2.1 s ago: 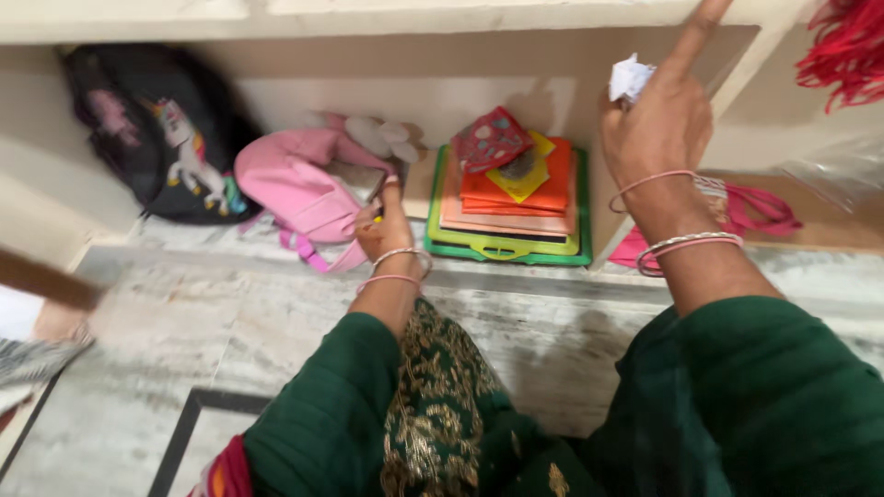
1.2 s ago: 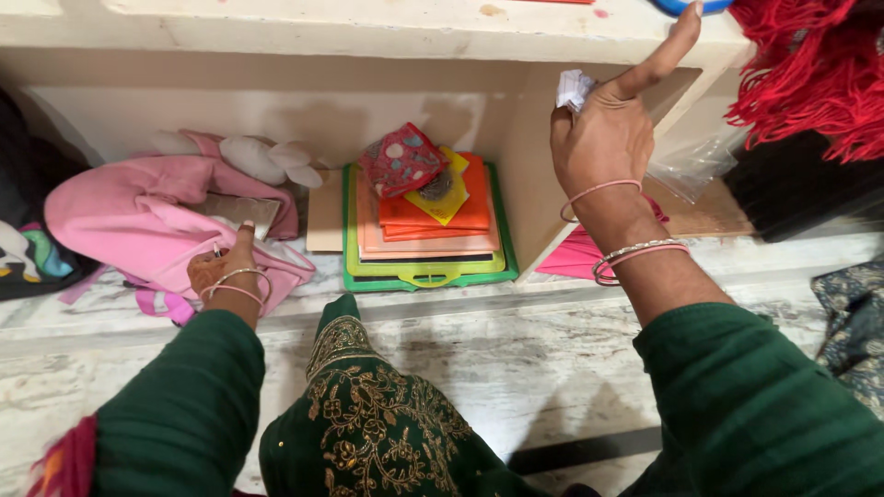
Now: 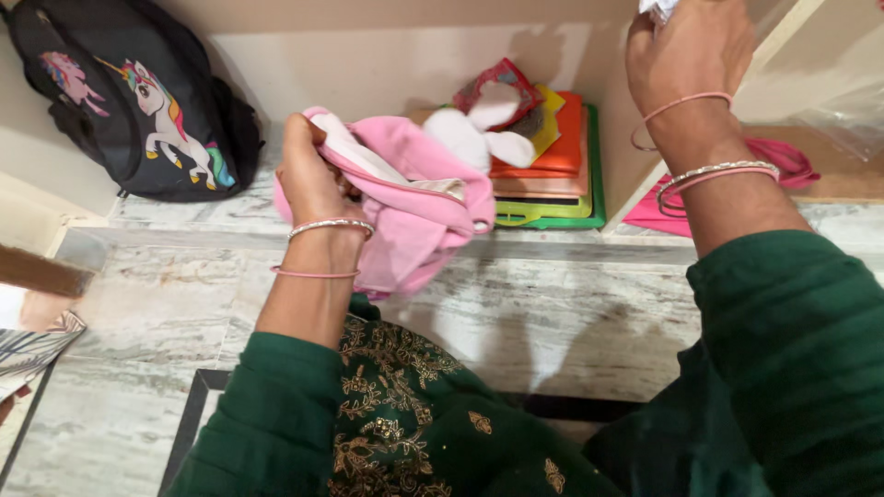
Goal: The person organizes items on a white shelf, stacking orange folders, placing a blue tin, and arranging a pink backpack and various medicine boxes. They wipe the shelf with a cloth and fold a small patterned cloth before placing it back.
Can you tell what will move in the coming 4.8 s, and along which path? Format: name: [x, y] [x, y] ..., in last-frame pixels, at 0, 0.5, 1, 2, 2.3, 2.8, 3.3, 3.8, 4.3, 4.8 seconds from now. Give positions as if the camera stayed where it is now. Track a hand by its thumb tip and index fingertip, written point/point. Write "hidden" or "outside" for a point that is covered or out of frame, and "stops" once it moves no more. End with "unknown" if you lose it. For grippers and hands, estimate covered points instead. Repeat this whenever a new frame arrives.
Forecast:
pink bunny backpack: [401, 200] [525, 279] [525, 286] [519, 277] [527, 283] [535, 285] [546, 299] [561, 299] [583, 306] [600, 303]
crumpled white paper: [658, 8] [604, 256] [611, 311] [597, 218] [601, 223] [609, 226] [573, 266] hidden hidden hidden
left hand: [307, 123]/[315, 149] [470, 189]/[479, 207] [465, 205]/[470, 218] [494, 251]/[476, 253] [499, 249]/[492, 238] [477, 291]/[487, 247] [486, 271]/[498, 236] [492, 258]/[496, 233] [505, 273]/[500, 243] [523, 287]/[517, 272]
right hand: [655, 28]/outside [589, 262]/[629, 222] [586, 318]/[617, 311] [568, 225]/[570, 229] [574, 227]/[579, 229] [584, 234]/[586, 236] [554, 267]/[563, 262] [497, 337]/[509, 293] [548, 278]/[532, 254] [529, 276]/[543, 252]

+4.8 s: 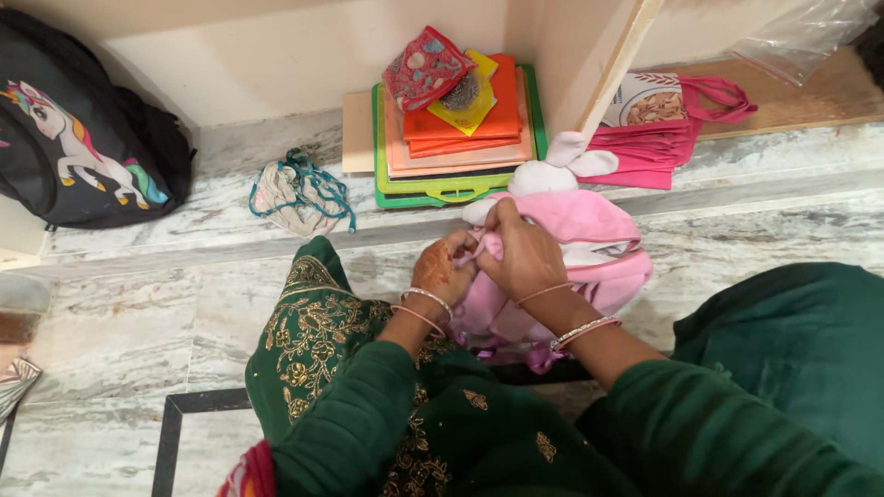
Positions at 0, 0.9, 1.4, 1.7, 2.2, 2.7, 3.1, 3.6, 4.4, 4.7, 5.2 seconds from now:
pink bunny backpack: [552, 269] [556, 270] [553, 270] [555, 272] [528, 263] [539, 258] [556, 258] [664, 237] [777, 125] [730, 103] [697, 125]
left hand: [482, 260]/[475, 246] [490, 260]/[483, 236] [496, 243]/[488, 220] [490, 236]/[477, 229] [491, 233]/[475, 194] [541, 236]/[530, 230] [567, 191]/[556, 186] [706, 158]/[677, 175] [672, 69]/[712, 68] [618, 51]/[623, 67] [659, 99]/[611, 73]
right hand: [481, 249]/[493, 222] [485, 239]/[486, 242] [509, 212]/[507, 214] [516, 211]/[512, 208] [581, 198]/[591, 201] [623, 188]/[628, 196] [628, 204]/[628, 211] [718, 255]/[699, 296] [817, 179]/[789, 180] [786, 102]/[786, 96] [673, 146]/[696, 121]

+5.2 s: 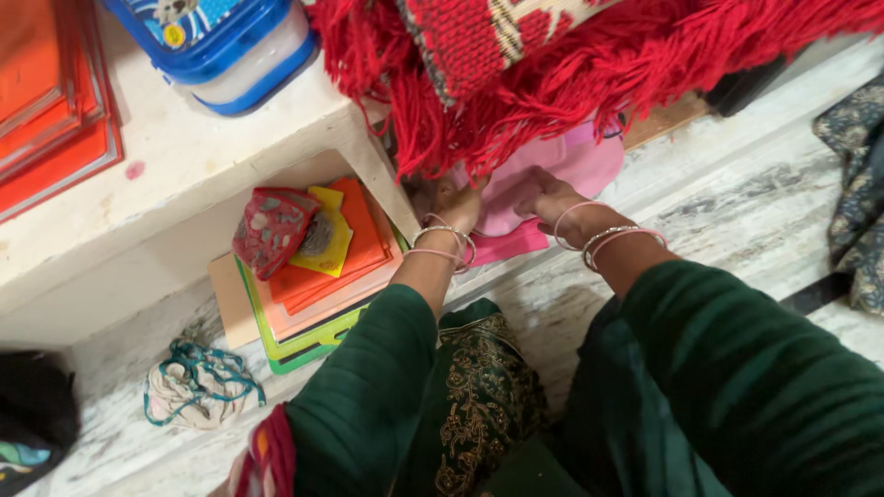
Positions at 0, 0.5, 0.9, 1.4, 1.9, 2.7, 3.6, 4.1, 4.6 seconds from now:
pink bunny backpack: [539, 173] [506, 154] stops
left hand: [488, 171]/[437, 153] [464, 187]/[455, 183] [343, 272]/[319, 254] [65, 410]/[40, 391] outside outside outside outside outside
right hand: [521, 208]/[537, 168] [507, 222]/[499, 213] [255, 328]/[87, 258] [148, 287]/[3, 174] [126, 230]/[98, 205] [102, 232]/[97, 176] outside outside outside

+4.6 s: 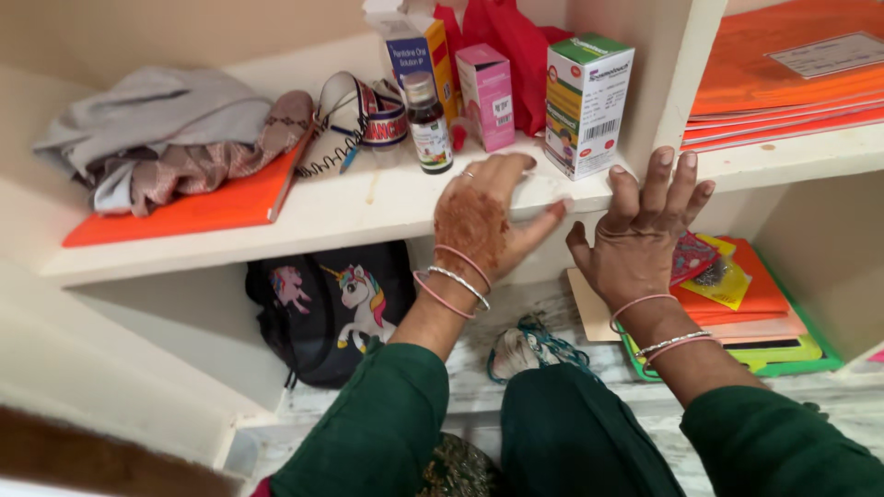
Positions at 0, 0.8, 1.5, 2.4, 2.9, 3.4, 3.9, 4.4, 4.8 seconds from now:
orange covered notebook: [193, 207] [193, 207] [193, 207] [193, 207] [193, 207] [180, 165] [226, 153] [281, 189] [507, 333]
left hand: [561, 207]/[530, 168] [529, 226]/[525, 191] [527, 219]/[530, 179] [484, 242]/[478, 203] [229, 184]/[237, 162] [195, 144]/[212, 131] [200, 156]/[214, 134] [187, 138]/[200, 152] [408, 271]/[440, 265]
right hand: [577, 223]/[615, 171] [594, 225]/[617, 170] [572, 218]/[616, 172] [482, 245]/[500, 193] [244, 176]/[294, 177] [186, 152]/[192, 163] [223, 156]/[221, 158] [345, 145]/[341, 126] [567, 206]/[558, 210]

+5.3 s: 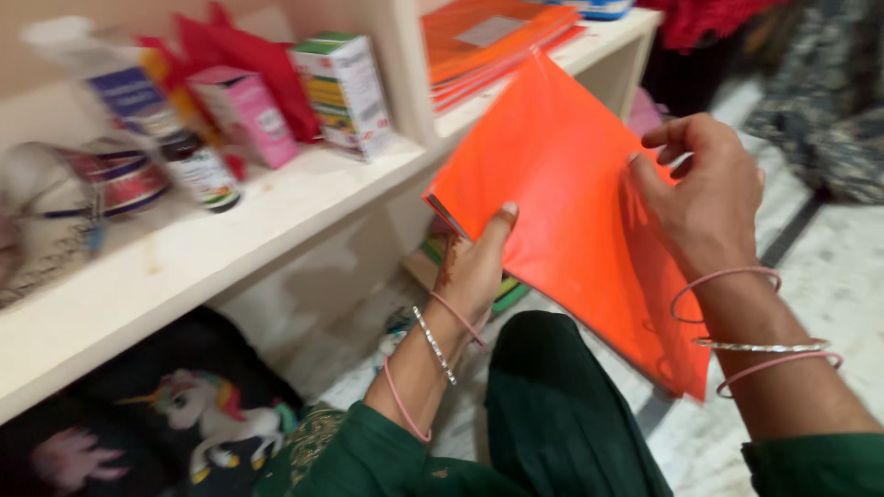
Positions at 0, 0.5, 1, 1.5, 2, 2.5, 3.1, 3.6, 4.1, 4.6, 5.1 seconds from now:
orange covered notebook: [580, 221] [635, 81] [571, 62] [507, 40] [473, 35] stops
red and blue lettered belt: [90, 186] [90, 186] [90, 186] [90, 186] [90, 186] [90, 186] [42, 187] [32, 162] [74, 151] [118, 140] [314, 211]
black zigzag wire headband: [41, 269] [41, 269] [41, 269] [41, 269] [41, 269] [12, 253] outside outside outside [18, 273] [18, 273]
left hand: [509, 205]/[506, 181] [565, 108]/[550, 104] [546, 107]/[532, 93] [484, 145]/[483, 129] [373, 161]/[395, 161] [61, 221]/[25, 216] outside outside outside [112, 203]/[59, 153] [243, 181]/[256, 172]
right hand: [635, 160]/[660, 143] [661, 204]/[651, 210] [610, 89]/[623, 64] [504, 70]/[544, 52] [449, 162]/[478, 133] [108, 271]/[80, 230] [106, 205]/[88, 173] [56, 145]/[9, 106] unknown

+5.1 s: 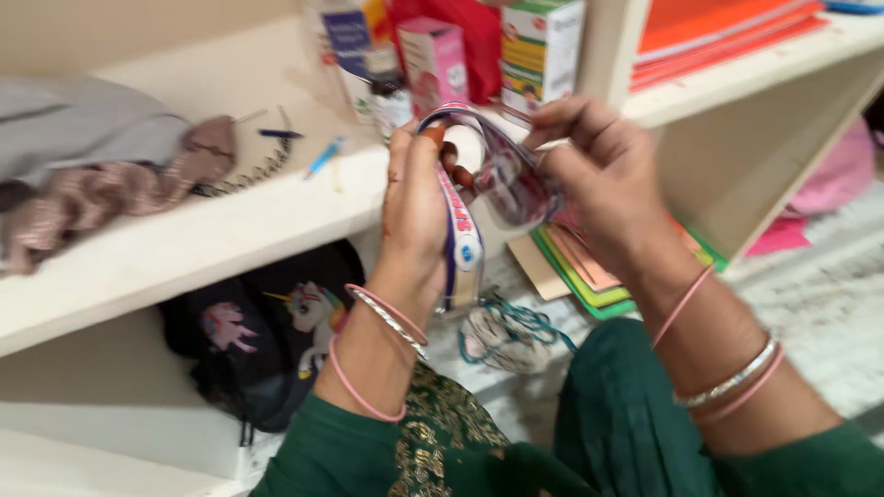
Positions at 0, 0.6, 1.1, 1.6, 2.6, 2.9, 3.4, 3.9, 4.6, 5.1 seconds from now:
red and blue lettered belt: [483, 173] [655, 198] [809, 30] hidden hidden hidden hidden hidden hidden hidden
black zigzag wire headband: [251, 173] [251, 173] [251, 173] [251, 173] [237, 175] [237, 133] [178, 105] [686, 63] [671, 30] [686, 3]
left hand: [436, 131]/[445, 125] [613, 165]/[643, 165] [611, 192]/[615, 178] [531, 177]/[536, 168] [230, 199]/[201, 176] [193, 166]/[185, 158] [160, 99]/[194, 112] [617, 126]/[564, 176] [566, 129]/[522, 158] [239, 132]/[205, 139]
right hand: [546, 152]/[538, 115] [661, 228]/[680, 187] [782, 51]/[799, 42] outside/[657, 5] [253, 166]/[247, 148] [242, 164]/[236, 149] [258, 152]/[252, 121] [746, 107]/[735, 118] [693, 54]/[689, 11] [597, 143]/[613, 110]

